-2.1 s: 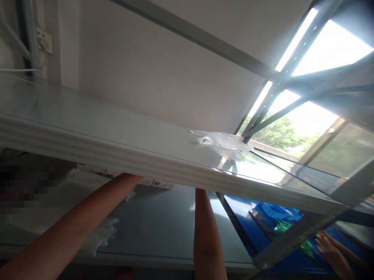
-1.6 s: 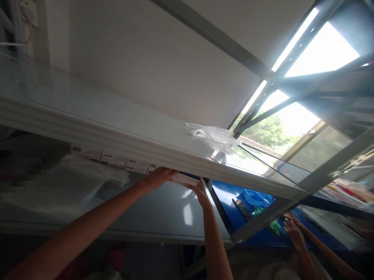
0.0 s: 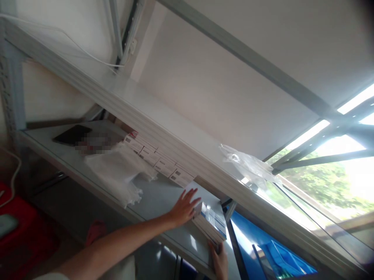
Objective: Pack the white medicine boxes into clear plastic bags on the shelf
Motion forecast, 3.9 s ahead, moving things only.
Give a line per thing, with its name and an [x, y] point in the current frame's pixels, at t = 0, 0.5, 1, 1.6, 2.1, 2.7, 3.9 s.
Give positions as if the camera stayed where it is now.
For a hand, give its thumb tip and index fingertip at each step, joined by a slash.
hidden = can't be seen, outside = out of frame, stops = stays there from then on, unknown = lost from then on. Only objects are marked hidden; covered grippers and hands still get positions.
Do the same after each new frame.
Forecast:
clear plastic bag: hidden hidden [115, 172] [156, 213] [159, 231] [158, 226] [164, 213]
left hand: [191, 210]/[199, 199] [126, 181]/[127, 176] [122, 171]/[123, 175] [166, 212]/[166, 215] [160, 217]/[160, 219] [163, 210]/[183, 209] [181, 195]/[190, 189]

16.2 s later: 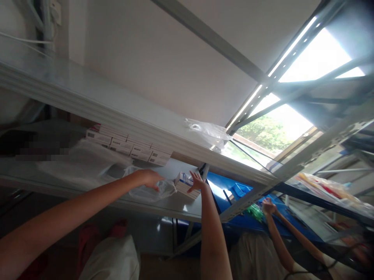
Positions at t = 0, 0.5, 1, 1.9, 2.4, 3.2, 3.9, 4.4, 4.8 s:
stack of white medicine boxes: [187, 185] [191, 189] [198, 215] hidden [142, 182] [156, 181] [162, 181] [158, 186] [158, 186]
clear plastic bag: hidden [145, 187] [145, 187] [145, 187] [145, 187] [145, 187] [145, 187] [161, 181] [160, 182]
right hand: [188, 195]/[189, 171] [195, 204]/[193, 182] [207, 230]/[202, 201] [173, 196]/[168, 164] [159, 189]/[158, 165] [165, 185]/[165, 165] [166, 185]/[167, 170] [181, 189]/[177, 179] [188, 188]/[182, 188]

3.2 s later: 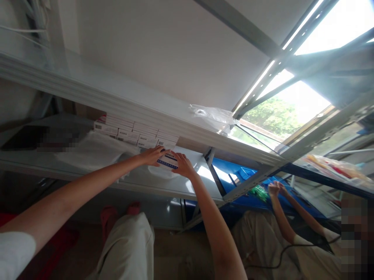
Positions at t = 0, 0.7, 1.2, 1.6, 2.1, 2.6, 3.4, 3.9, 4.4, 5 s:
stack of white medicine boxes: [167, 163] [169, 164] [160, 177] stops
clear plastic bag: [161, 171] [161, 171] [170, 165] [170, 166] [172, 162] [172, 163] [165, 169] [161, 172] stops
left hand: [158, 165]/[170, 151] [157, 165]/[167, 152] [153, 157]/[156, 162] [149, 151]/[154, 154] [156, 141]/[158, 142] [164, 142]/[164, 144] [170, 155]/[172, 159] [173, 157]/[177, 158] [175, 162]/[181, 161] [164, 157]/[166, 160]
right hand: [173, 171]/[171, 152] [174, 171]/[174, 157] [188, 174]/[184, 165] [195, 173]/[189, 173] [198, 159]/[196, 158] unknown

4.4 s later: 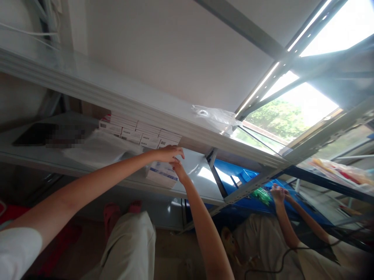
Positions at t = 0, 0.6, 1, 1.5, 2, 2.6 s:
left hand: [176, 161]/[182, 160] [166, 156]/[168, 159] [172, 171]/[173, 161] [167, 162]/[165, 165] [167, 162]/[168, 162] [152, 163]/[154, 166]
right hand: [169, 157]/[166, 156] [172, 157]/[166, 161] [174, 158]/[172, 166] [172, 166]/[167, 169] [171, 162]/[170, 162] [179, 171]/[180, 173]

